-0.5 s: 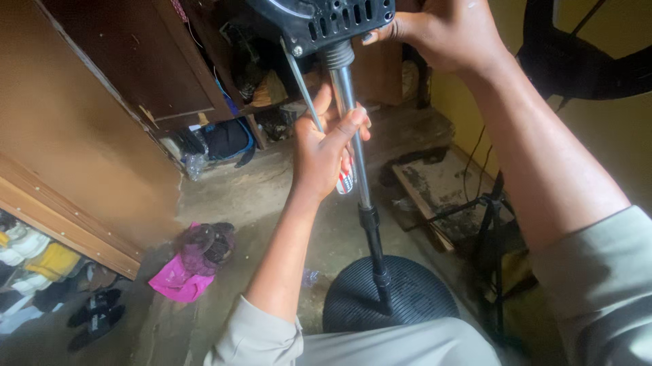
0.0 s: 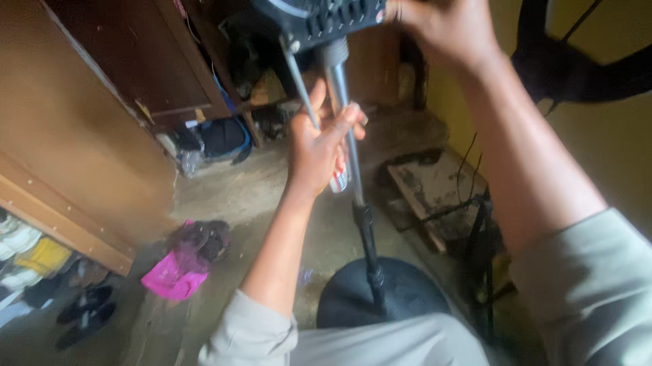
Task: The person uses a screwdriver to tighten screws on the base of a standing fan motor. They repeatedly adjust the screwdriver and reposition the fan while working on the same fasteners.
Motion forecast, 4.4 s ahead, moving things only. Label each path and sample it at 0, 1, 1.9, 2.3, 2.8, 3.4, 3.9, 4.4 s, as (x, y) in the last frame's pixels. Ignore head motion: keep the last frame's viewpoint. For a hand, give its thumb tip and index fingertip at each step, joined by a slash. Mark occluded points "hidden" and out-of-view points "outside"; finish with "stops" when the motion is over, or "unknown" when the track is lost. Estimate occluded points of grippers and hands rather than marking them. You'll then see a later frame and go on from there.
red-handled screwdriver: (320, 135) (297, 222) (345, 283) (357, 291) (340, 218) (337, 198) (333, 196) (326, 162)
left hand: (354, 111)/(348, 86) (324, 194)/(327, 197) (359, 268)/(367, 270) (363, 268)/(364, 268) (370, 206)/(377, 212) (302, 141)/(354, 150) (299, 135)/(362, 150) (284, 112)/(351, 127)
right hand: (374, 13)/outside (402, 240)/(385, 239) (365, 286)/(358, 241) (367, 278)/(351, 241) (385, 217)/(387, 204) (436, 116)/(428, 114) (438, 134)/(433, 130) (425, 109)/(419, 109)

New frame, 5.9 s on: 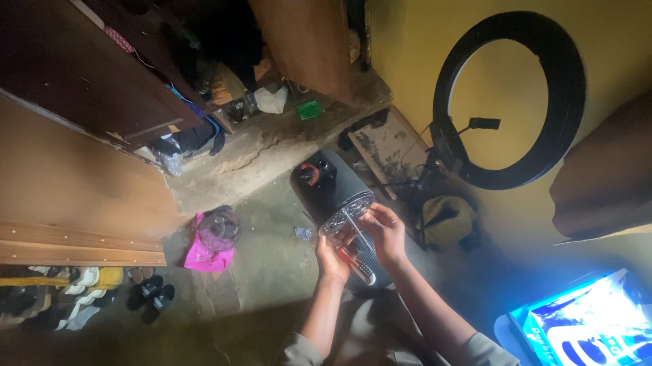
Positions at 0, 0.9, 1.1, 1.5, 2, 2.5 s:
red-handled screwdriver: (343, 253) (338, 259) (336, 263) (344, 269) (380, 275) (412, 268)
left hand: (319, 228)/(341, 222) (316, 234)/(334, 229) (313, 238)/(333, 232) (321, 245)/(344, 243) (377, 275)/(376, 284) (372, 221)/(379, 185)
right hand: (367, 217)/(366, 209) (361, 222)/(361, 218) (360, 221)/(360, 217) (361, 234)/(360, 230) (399, 296)/(392, 273) (425, 293)/(419, 276)

